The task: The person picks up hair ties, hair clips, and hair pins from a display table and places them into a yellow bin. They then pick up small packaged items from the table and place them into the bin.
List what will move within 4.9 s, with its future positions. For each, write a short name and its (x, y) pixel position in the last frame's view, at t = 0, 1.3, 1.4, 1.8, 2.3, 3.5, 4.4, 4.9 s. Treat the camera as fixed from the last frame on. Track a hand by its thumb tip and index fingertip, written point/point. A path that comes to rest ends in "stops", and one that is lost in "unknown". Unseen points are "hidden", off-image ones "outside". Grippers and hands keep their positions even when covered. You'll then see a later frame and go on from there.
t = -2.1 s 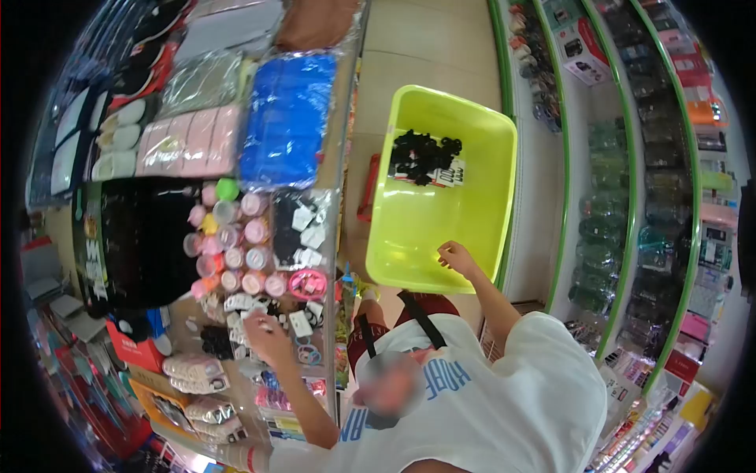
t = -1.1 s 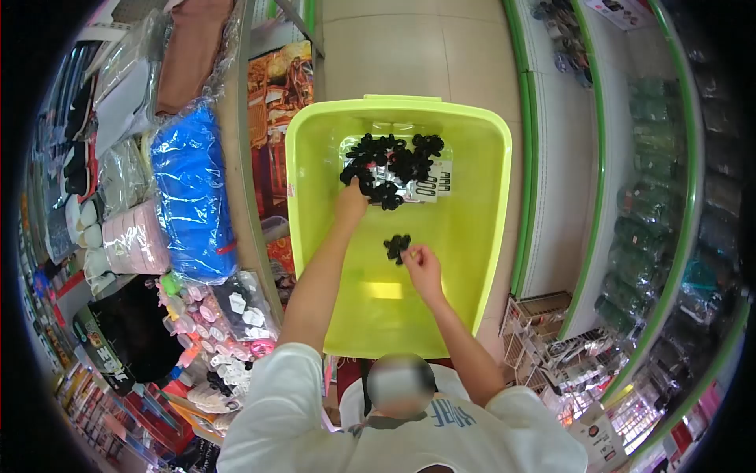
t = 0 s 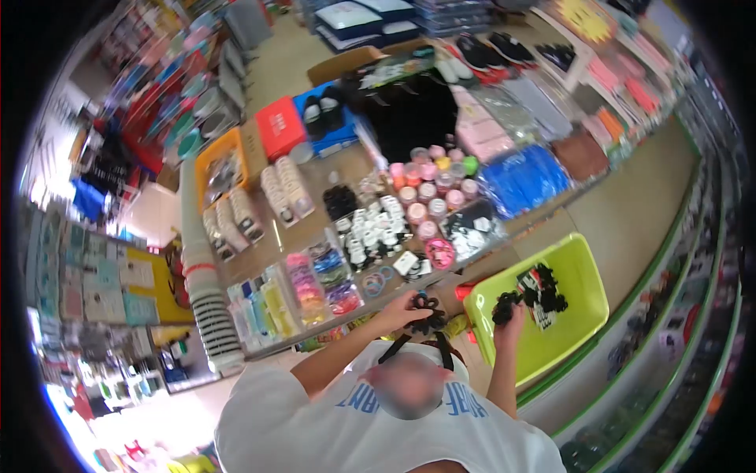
black hair tie bundle: (426, 315) (313, 256) (316, 231) (323, 171) hidden hidden hidden hidden
left hand: (428, 312)/(423, 302) (312, 256)/(309, 250) (313, 230)/(311, 223) (316, 168)/(313, 170) (342, 309)/(346, 308) (480, 311)/(476, 313) (552, 310)/(550, 304) (543, 303)/(538, 302)
right hand: (513, 304)/(513, 299) (346, 202)/(345, 198) (372, 224)/(370, 224) (416, 250)/(413, 251) (391, 253)/(389, 253) (511, 342)/(512, 340) (526, 310)/(521, 314) (528, 328)/(524, 334)

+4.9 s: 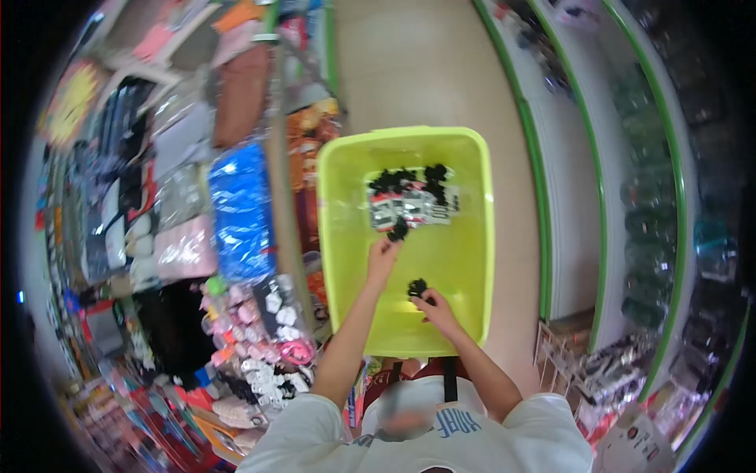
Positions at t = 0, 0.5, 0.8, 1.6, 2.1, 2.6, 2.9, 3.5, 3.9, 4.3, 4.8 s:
black hair tie bundle: (417, 289) (364, 341) (290, 404) (203, 368) (215, 394) hidden hidden hidden hidden hidden hidden
black hair tie bundle: (398, 229) (324, 407) (324, 451) (311, 457) (276, 450) (204, 400) hidden hidden hidden hidden hidden
left hand: (400, 244)/(397, 249) (325, 413)/(327, 414) (322, 454)/(326, 452) (311, 460)/(315, 462) (277, 453)/(280, 454) (204, 400)/(205, 402) (216, 388)/(214, 391) (220, 378)/(209, 378) (217, 406)/(205, 406) (328, 459)/(329, 455) (366, 441)/(364, 435)
right hand: (414, 299)/(421, 303) (365, 345)/(371, 347) (297, 409)/(301, 408) (207, 378)/(211, 372) (221, 396)/(214, 391) (229, 411)/(223, 407) (245, 411)/(239, 406) (245, 409)/(240, 404) (253, 420)/(246, 416) (289, 449)/(283, 442) (377, 441)/(375, 425)

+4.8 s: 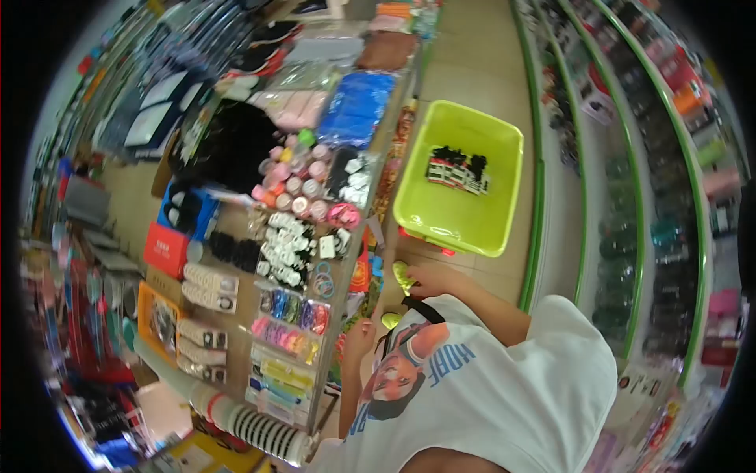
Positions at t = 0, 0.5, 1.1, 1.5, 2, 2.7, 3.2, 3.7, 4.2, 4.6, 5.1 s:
black hair tie bundle: hidden (476, 173) (476, 173) (472, 178) (465, 186) (481, 233) (427, 250) (313, 280) (219, 243) hidden hidden
black hair tie bundle: hidden hidden (464, 143) (461, 146) (463, 151) (461, 204) (394, 284) (297, 348) (262, 332) (226, 297) (204, 244)
left hand: (374, 325)/(371, 322) (445, 255)/(439, 252) (452, 172)/(449, 168) (462, 166)/(459, 158) (461, 159)/(455, 158) (453, 214)/(451, 214) (389, 288)/(390, 281) (295, 347)/(300, 342) (274, 341)/(276, 335) (240, 305)/(241, 302) (218, 250)/(209, 255)
right hand: (411, 292)/(411, 279) (484, 258)/(488, 248) (469, 189)/(474, 187) (471, 177)/(477, 177) (461, 185)/(474, 186) (483, 229)/(484, 222) (420, 257)/(419, 245) (300, 279)/(295, 278) (217, 249)/(214, 231) (222, 250)/(212, 233) (224, 253)/(214, 236)

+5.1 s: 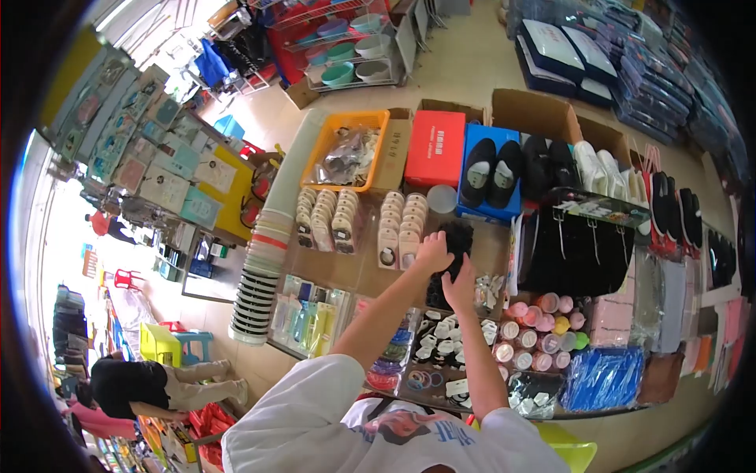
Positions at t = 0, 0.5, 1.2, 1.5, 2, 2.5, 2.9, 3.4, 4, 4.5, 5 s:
black hair tie bundle: (538, 467) (538, 467) (538, 467) (538, 467) (538, 467) (538, 467) (538, 467) (539, 471) outside outside (420, 418)
black hair tie bundle: (552, 437) (552, 437) (552, 437) (552, 437) (552, 437) (552, 437) (553, 438) (554, 444) outside (425, 471) (357, 405)
left hand: (448, 253)/(441, 236) (395, 327)/(395, 310) (372, 410)/(376, 407) (384, 447)/(390, 444) outside outside (546, 450)/(557, 445) (554, 455)/(559, 450) outside outside (341, 422)/(347, 421)
right hand: (445, 274)/(465, 254) (451, 280)/(466, 258) (399, 435)/(404, 430) outside outside outside outside (540, 471)/(538, 472) outside outside (417, 426)/(415, 417)

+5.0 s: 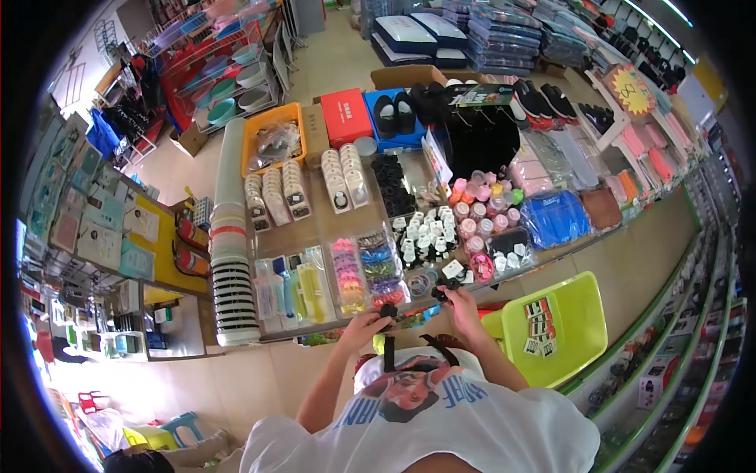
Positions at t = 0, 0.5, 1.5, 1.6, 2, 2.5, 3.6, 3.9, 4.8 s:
black hair tie bundle: (445, 290) (412, 161) hidden hidden hidden hidden hidden hidden hidden
black hair tie bundle: (387, 313) (370, 286) (386, 178) hidden hidden hidden hidden hidden hidden
left hand: (388, 319)/(391, 322) (371, 280)/(374, 289) (397, 177)/(389, 172) (398, 180)/(390, 171) (397, 181)/(390, 172) (390, 306)/(390, 305) (435, 339)/(433, 341) (519, 357)/(515, 359) (533, 318)/(542, 300)
right hand: (448, 291)/(441, 288) (412, 165)/(410, 161) (443, 239)/(443, 233) (444, 244)/(443, 239) (440, 235)/(439, 231) (431, 291)/(433, 285) (513, 399)/(517, 395) (531, 397)/(535, 392) (544, 324)/(549, 335)

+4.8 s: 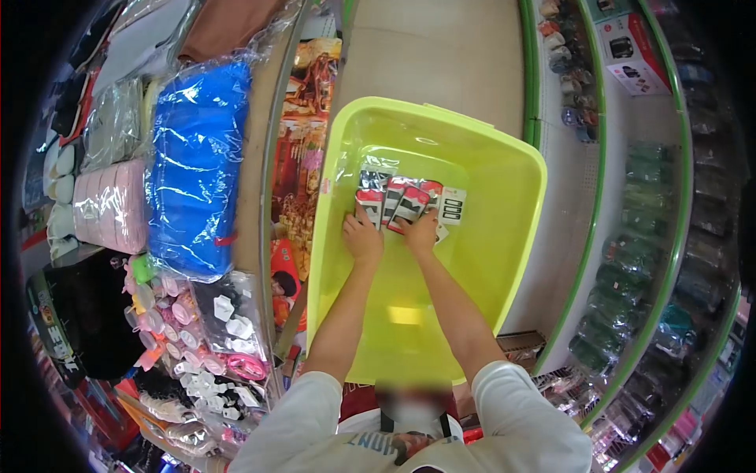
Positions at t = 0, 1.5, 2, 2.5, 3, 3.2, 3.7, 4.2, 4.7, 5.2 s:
red-topped hair pin pack: (409, 208) (366, 419) (272, 445) (147, 398) (126, 355) (125, 346) (124, 365) (123, 358) stops
red-topped hair pin pack: (369, 209) outside outside outside outside outside outside (137, 431) (114, 371) (109, 401)
left hand: (379, 231)/(356, 203) (367, 471)/(363, 458) outside outside outside outside outside (142, 428)/(138, 423) (115, 370)/(114, 364) (134, 417)/(127, 414)
right hand: (401, 219)/(427, 215) (373, 449)/(354, 443) outside/(264, 468) (141, 428)/(137, 424) (107, 383)/(108, 380) (110, 375)/(111, 371) (113, 395)/(109, 394) (207, 445)/(204, 440) (183, 421)/(181, 418) (189, 435)/(187, 432)

